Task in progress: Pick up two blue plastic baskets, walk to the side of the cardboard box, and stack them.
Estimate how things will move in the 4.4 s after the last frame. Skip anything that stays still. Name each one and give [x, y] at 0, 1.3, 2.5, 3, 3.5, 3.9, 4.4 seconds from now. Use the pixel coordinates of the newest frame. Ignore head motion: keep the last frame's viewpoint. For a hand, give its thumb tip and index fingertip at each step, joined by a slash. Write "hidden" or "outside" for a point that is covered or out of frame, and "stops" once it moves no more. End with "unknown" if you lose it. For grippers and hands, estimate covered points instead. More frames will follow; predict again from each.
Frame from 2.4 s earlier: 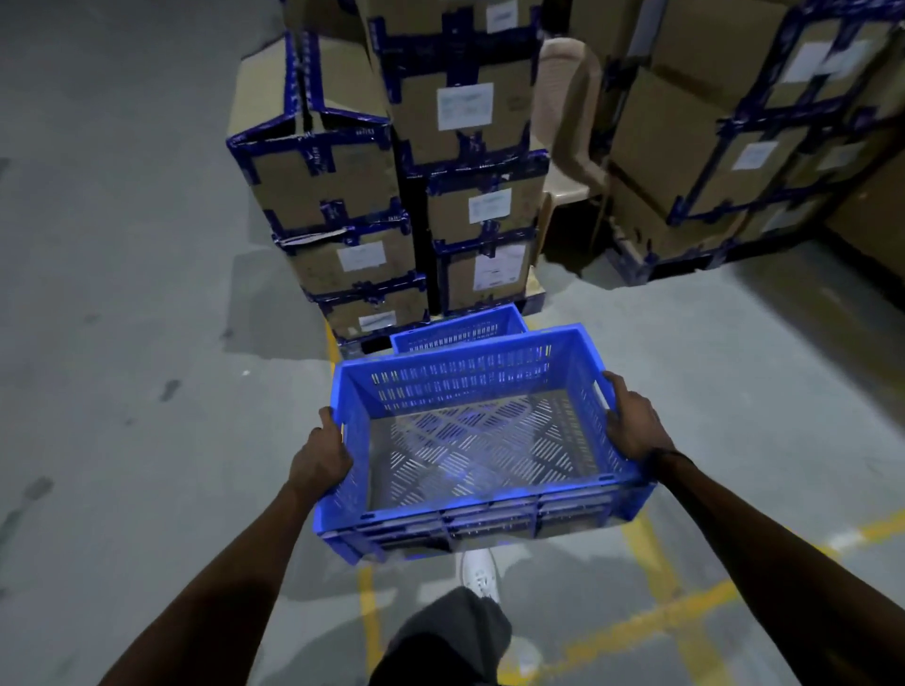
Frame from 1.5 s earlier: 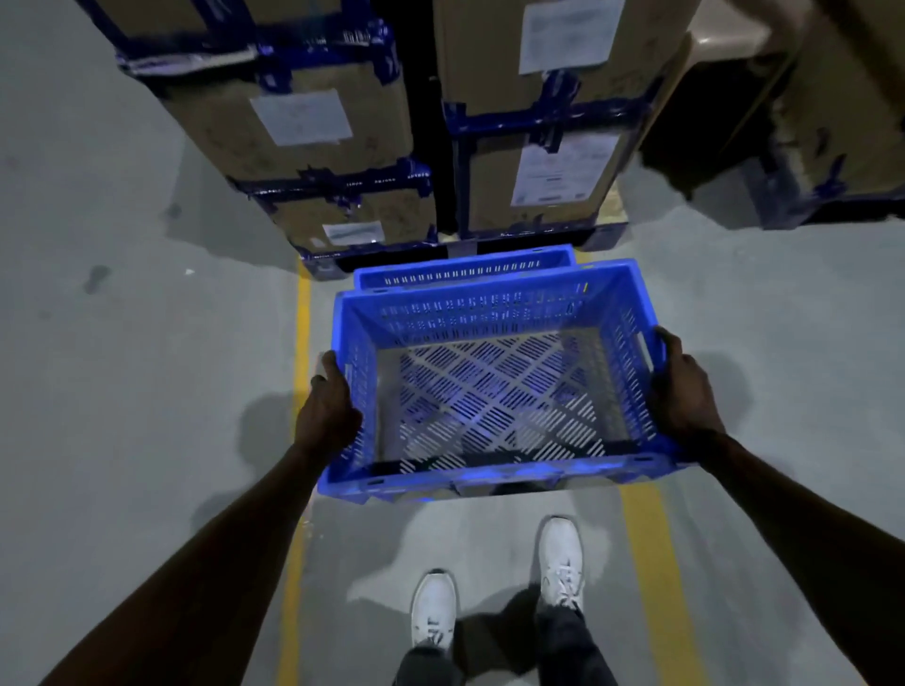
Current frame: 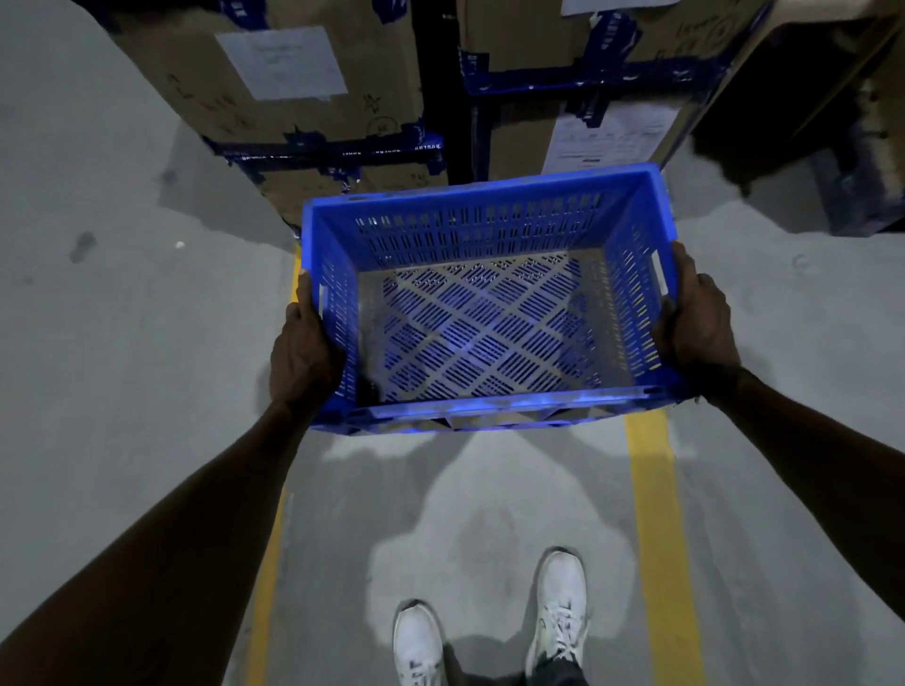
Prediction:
blue plastic basket with dirty gray bottom: [488, 308] [476, 305] [478, 305] [475, 299] [476, 293] [478, 288] [480, 272]
left hand: [331, 339]/[302, 271] [329, 321]/[301, 267] [366, 350]/[290, 301] [386, 413]/[291, 307] [389, 411]/[291, 307] [393, 411]/[290, 312] [391, 398]/[290, 315]
right hand: [666, 304]/[684, 242] [641, 313]/[670, 240] [594, 327]/[673, 269] [577, 396]/[682, 291] [574, 392]/[683, 287] [573, 389]/[682, 279] [574, 378]/[688, 269]

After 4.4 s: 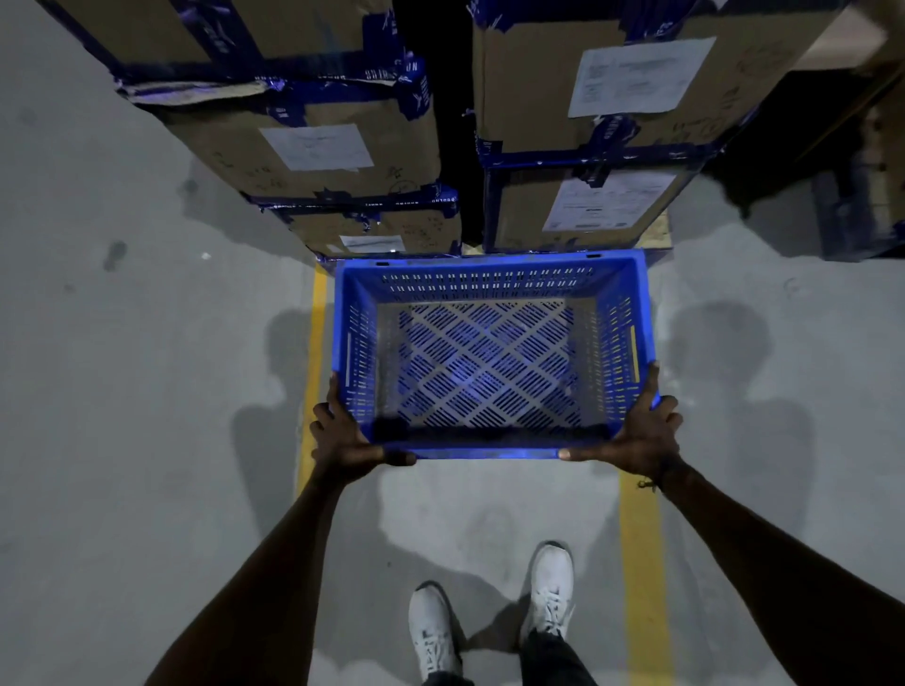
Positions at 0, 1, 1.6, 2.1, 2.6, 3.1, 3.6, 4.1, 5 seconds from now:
blue plastic basket with dirty gray bottom: [491, 356] [492, 364] [492, 350] [490, 337] [489, 354] [488, 369] [483, 371] [482, 370] [491, 403]
left hand: [418, 462]/[332, 379] [409, 424]/[332, 373] [355, 350]/[334, 302] [356, 349]/[332, 301] [358, 352]/[330, 303] [373, 378]/[329, 342] [373, 413]/[331, 373] [369, 417]/[326, 375] [396, 506]/[349, 477]
right hand: [564, 456]/[663, 360] [564, 435]/[656, 360] [629, 343]/[646, 333] [630, 327]/[644, 329] [630, 344]/[648, 331] [600, 376]/[652, 334] [596, 399]/[651, 354] [591, 398]/[650, 354] [616, 493]/[665, 451]

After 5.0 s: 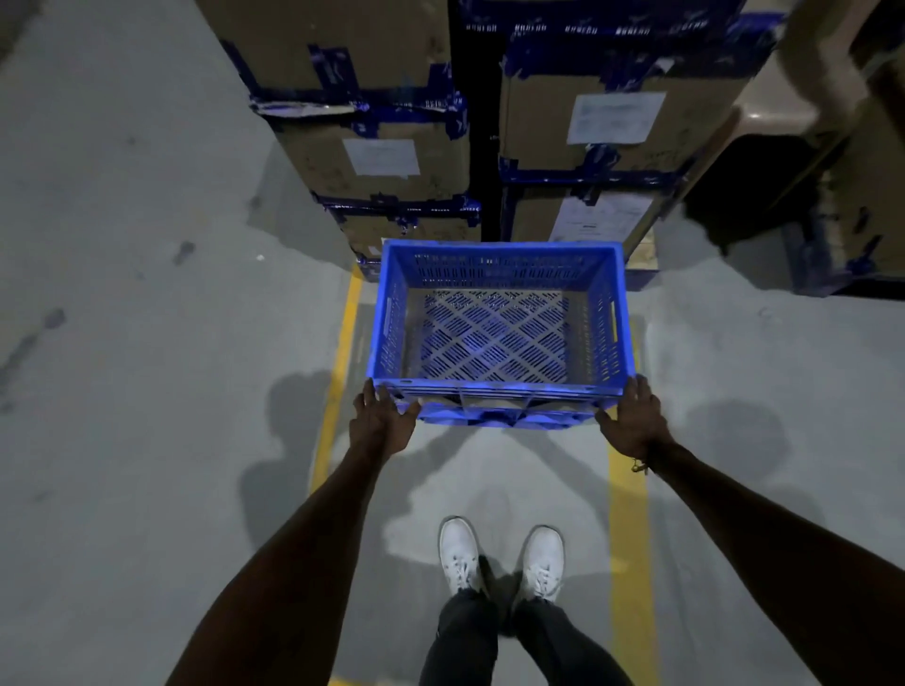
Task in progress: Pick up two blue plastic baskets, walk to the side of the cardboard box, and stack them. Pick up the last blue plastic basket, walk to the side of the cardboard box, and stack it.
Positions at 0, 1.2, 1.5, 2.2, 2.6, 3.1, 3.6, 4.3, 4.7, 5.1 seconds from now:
blue plastic basket with dirty gray bottom: [499, 328] [497, 297] stops
left hand: [421, 405]/[384, 388] [550, 348]/[551, 334] [636, 573]/[652, 576] outside outside outside outside outside outside outside
right hand: [592, 407]/[633, 385] [850, 640]/[890, 626] outside outside outside outside outside outside outside outside

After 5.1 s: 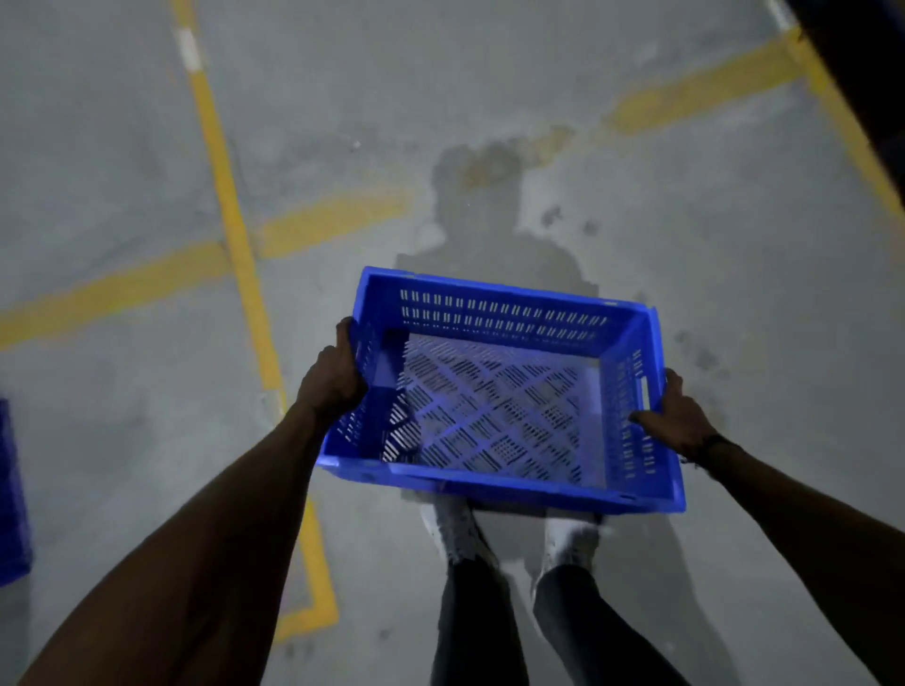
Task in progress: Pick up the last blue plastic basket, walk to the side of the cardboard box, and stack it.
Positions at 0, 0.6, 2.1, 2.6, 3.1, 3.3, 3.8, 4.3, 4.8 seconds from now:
clean blue plastic basket: [502, 399] [144, 405] hidden outside outside outside outside outside outside
left hand: [360, 375]/[350, 322] outside unknown
right hand: [629, 416]/[670, 373] [561, 319]/[639, 167] unknown

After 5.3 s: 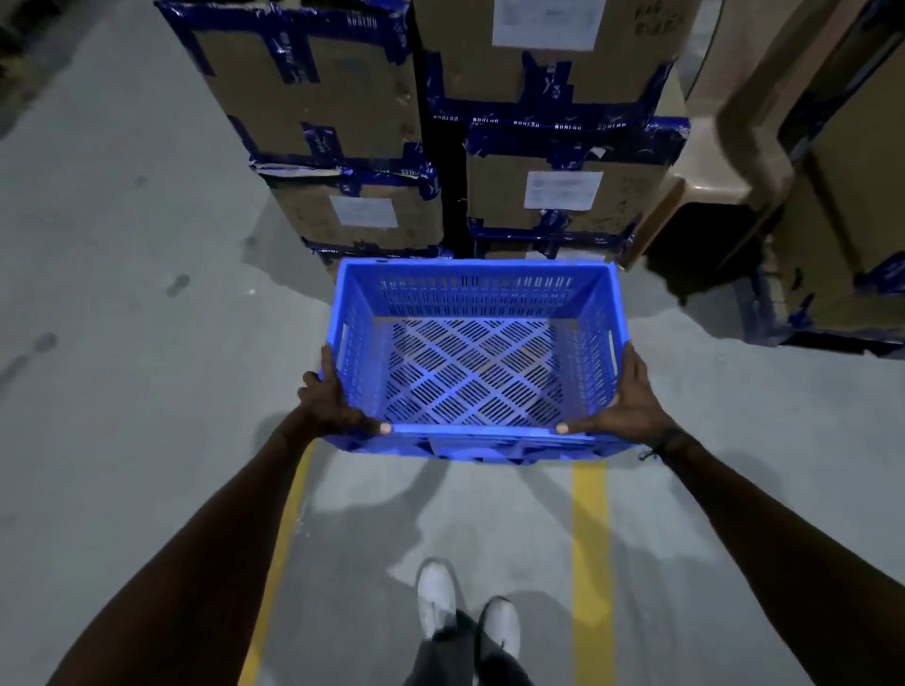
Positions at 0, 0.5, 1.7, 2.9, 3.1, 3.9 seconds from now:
clean blue plastic basket: [478, 361] [474, 358] [468, 348] [463, 344] [461, 345] [466, 332]
left hand: [396, 427]/[322, 343] [391, 409]/[327, 326] [386, 384]/[334, 311] [384, 383]/[325, 309] [382, 381]/[326, 306] [382, 337]/[328, 312]
right hand: [560, 428]/[628, 344] [554, 419]/[615, 330] [547, 392]/[595, 309] [542, 391]/[603, 313] [540, 397]/[603, 318] [552, 355]/[602, 316]

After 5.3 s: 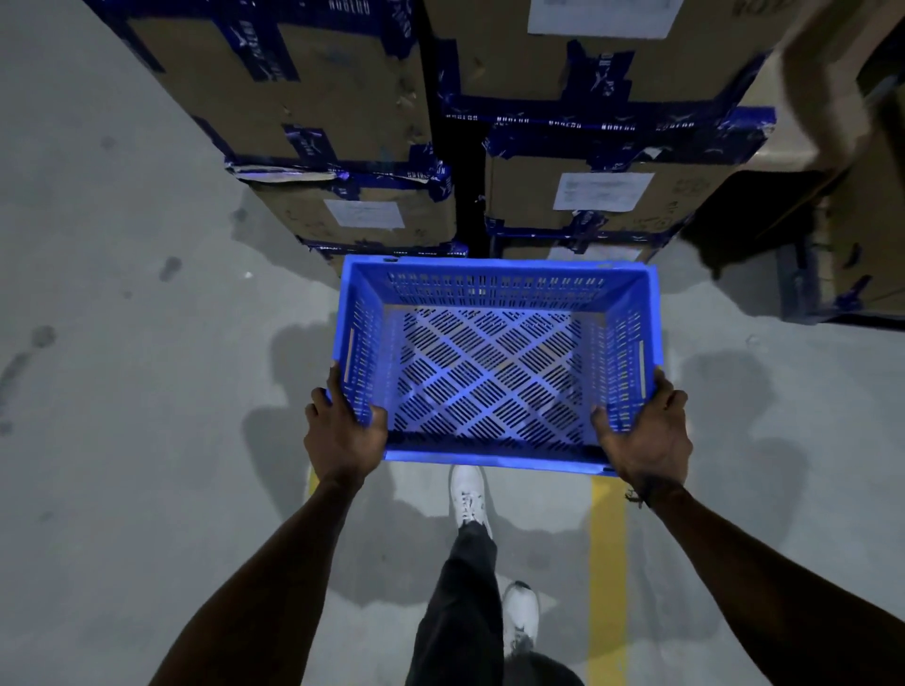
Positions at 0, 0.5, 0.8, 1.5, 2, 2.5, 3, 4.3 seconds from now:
clean blue plastic basket: [495, 368] [496, 361] [497, 354] [490, 352] [492, 353] [489, 358] [487, 368] [476, 346]
left hand: [382, 412]/[335, 371] [362, 346]/[348, 302] [356, 350]/[352, 297] [350, 350]/[348, 292] [353, 351]/[348, 294] [358, 356]/[348, 294] [374, 347]/[348, 299] [404, 319]/[431, 257]
right hand: [596, 410]/[660, 374] [627, 355]/[660, 341] [645, 336]/[664, 348] [630, 348]/[656, 355] [630, 346]/[657, 352] [626, 348]/[654, 353] [611, 375]/[660, 365] [493, 403]/[554, 438]

